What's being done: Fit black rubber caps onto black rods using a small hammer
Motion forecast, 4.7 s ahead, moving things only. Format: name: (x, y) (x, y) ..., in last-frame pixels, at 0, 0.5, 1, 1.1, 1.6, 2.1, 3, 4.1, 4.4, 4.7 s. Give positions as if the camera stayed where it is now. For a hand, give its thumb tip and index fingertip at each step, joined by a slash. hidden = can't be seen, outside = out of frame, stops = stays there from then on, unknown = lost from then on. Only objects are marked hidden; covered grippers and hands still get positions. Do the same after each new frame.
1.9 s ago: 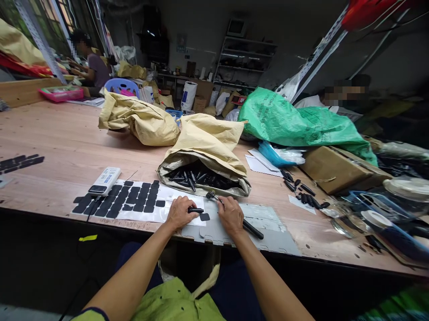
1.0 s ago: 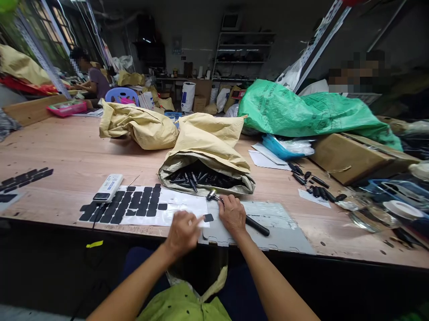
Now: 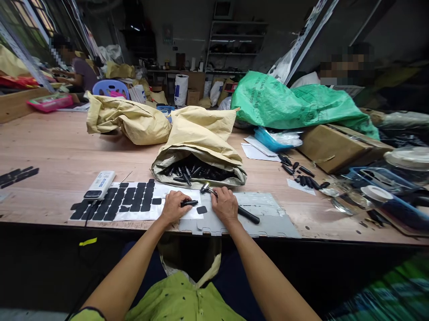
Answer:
small hammer with black handle: (230, 204) (220, 220) (219, 225) (220, 223) (227, 214) (228, 207) (228, 206) (228, 207) (228, 207) (229, 211)
right hand: (213, 194)/(213, 191) (206, 204)/(202, 200) (202, 208)/(198, 205) (204, 206)/(201, 203) (212, 198)/(209, 195) stops

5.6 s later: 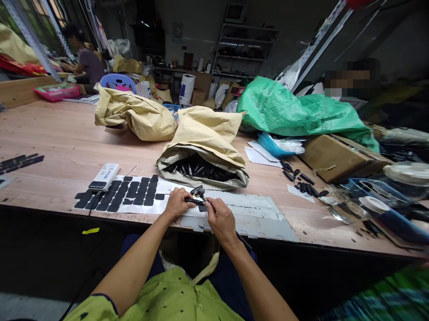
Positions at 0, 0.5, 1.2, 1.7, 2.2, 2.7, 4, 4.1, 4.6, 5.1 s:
small hammer with black handle: (225, 220) (236, 211) (235, 208) (235, 208) (236, 207) (236, 207) (221, 218) (223, 217) (231, 207) (231, 204)
black rod: (194, 201) (194, 203) (192, 206) (197, 233) (197, 251) hidden hidden hidden hidden hidden
black rod: (196, 189) (196, 189) (196, 189) (196, 189) (196, 189) (196, 189) (191, 197) (194, 198) (194, 200) (194, 205)
left hand: (194, 204)/(193, 200) (195, 206)/(193, 203) (195, 210)/(192, 206) (198, 236)/(197, 230) (197, 257)/(195, 250) (197, 195)/(196, 189) (193, 201)/(194, 198) (193, 201)/(194, 198) (194, 202)/(193, 199) (196, 210)/(195, 206)
right hand: (208, 203)/(204, 200) (219, 195)/(217, 194) (219, 196)/(219, 194) (219, 196)/(219, 194) (219, 196)/(219, 193) (219, 196)/(219, 194) (205, 201)/(201, 198) (207, 200)/(203, 197) (215, 193)/(213, 191) (214, 193)/(214, 192)

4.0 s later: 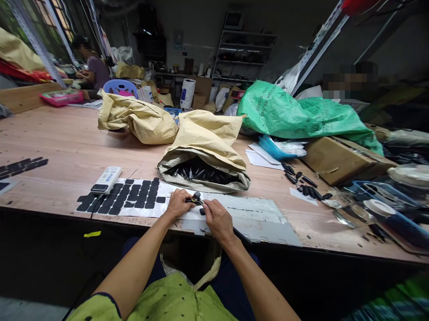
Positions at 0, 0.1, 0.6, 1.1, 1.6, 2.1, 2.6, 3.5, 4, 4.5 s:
small hammer with black handle: (222, 221) (224, 220) (232, 209) (232, 207) (233, 207) (232, 206) (232, 206) (232, 209) (220, 218) (224, 223)
black rod: (192, 200) (195, 201) (195, 203) (194, 208) (197, 251) hidden hidden hidden hidden hidden
black rod: hidden hidden hidden hidden hidden (191, 175) (194, 179) (195, 202) stops
left hand: (194, 204)/(195, 201) (194, 204)/(195, 200) (195, 205)/(194, 201) (197, 213)/(196, 209) (195, 256)/(197, 248) (194, 179)/(190, 179) (191, 185)/(190, 184) (194, 203)/(193, 200) stops
right hand: (206, 204)/(202, 201) (208, 203)/(204, 200) (216, 195)/(214, 193) (215, 196)/(215, 195) (215, 196)/(215, 194) (215, 196)/(215, 195) (216, 196)/(215, 195) (216, 197)/(215, 195) (203, 201)/(200, 198) (208, 204)/(204, 202)

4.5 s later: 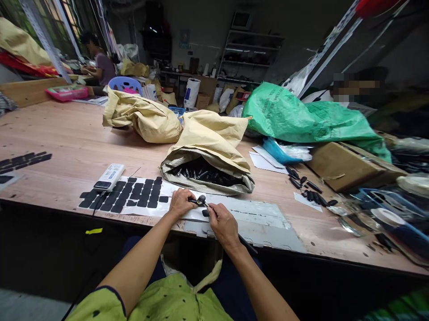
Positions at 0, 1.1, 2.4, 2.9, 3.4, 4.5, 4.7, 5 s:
small hammer with black handle: (227, 226) (235, 208) (235, 208) (234, 207) (234, 207) (225, 220) (222, 222) (227, 222)
black rod: (197, 202) (203, 233) hidden hidden hidden hidden hidden hidden
black rod: hidden hidden hidden (174, 168) (197, 201) stops
left hand: (197, 205)/(196, 202) (201, 234)/(201, 230) (184, 172)/(186, 171) (174, 172)/(174, 168) (195, 203)/(197, 199) stops
right hand: (211, 206)/(207, 204) (218, 196)/(218, 195) (218, 197)/(218, 195) (218, 197)/(218, 195) (218, 197)/(218, 195) (209, 202)/(206, 200) (206, 204)/(203, 203) (210, 204)/(207, 202)

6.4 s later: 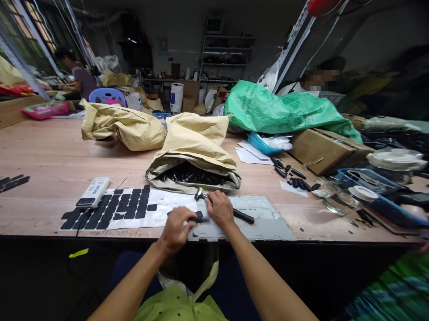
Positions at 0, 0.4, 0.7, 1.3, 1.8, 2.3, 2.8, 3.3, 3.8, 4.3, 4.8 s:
small hammer with black handle: (225, 207) (225, 207) (226, 206) (225, 206) (225, 207) (222, 215) (214, 226) (223, 223) (225, 208) stops
black rod: hidden hidden hidden hidden (187, 207) (187, 206) (186, 205) (187, 207) (187, 208) (197, 239) hidden
left hand: (194, 221)/(197, 220) (191, 268)/(192, 263) (208, 260)/(212, 257) (169, 175)/(166, 176) (187, 209)/(188, 206) (189, 210)/(188, 206) (189, 209)/(188, 208) (188, 209)/(188, 206) (192, 212)/(190, 204) (199, 241)/(201, 240) (199, 273)/(203, 259)
right hand: (208, 198)/(208, 197) (208, 198)/(208, 196) (208, 198)/(208, 197) (208, 198)/(208, 196) (208, 198)/(208, 196) (204, 199)/(202, 197) (196, 210)/(193, 207) (204, 206)/(201, 203) (207, 198)/(206, 196) stops

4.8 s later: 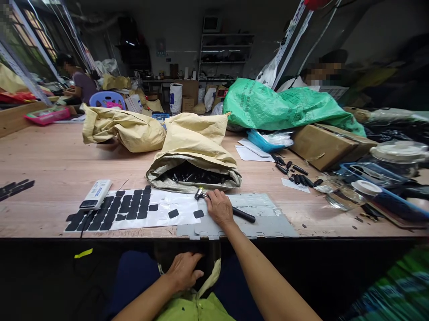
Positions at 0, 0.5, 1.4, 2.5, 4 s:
small hammer with black handle: (225, 206) (226, 206) (225, 206) (220, 226) (223, 203)
black rod: hidden (173, 175) (187, 209) (187, 208) (198, 237)
left hand: (202, 274)/(205, 260) (176, 176)/(175, 177) (188, 211)/(189, 207) (188, 211)/(189, 208) (200, 237)/(202, 235)
right hand: (207, 198)/(207, 196) (207, 198)/(207, 197) (207, 198)/(207, 196) (200, 207)/(196, 204) (204, 196)/(205, 194)

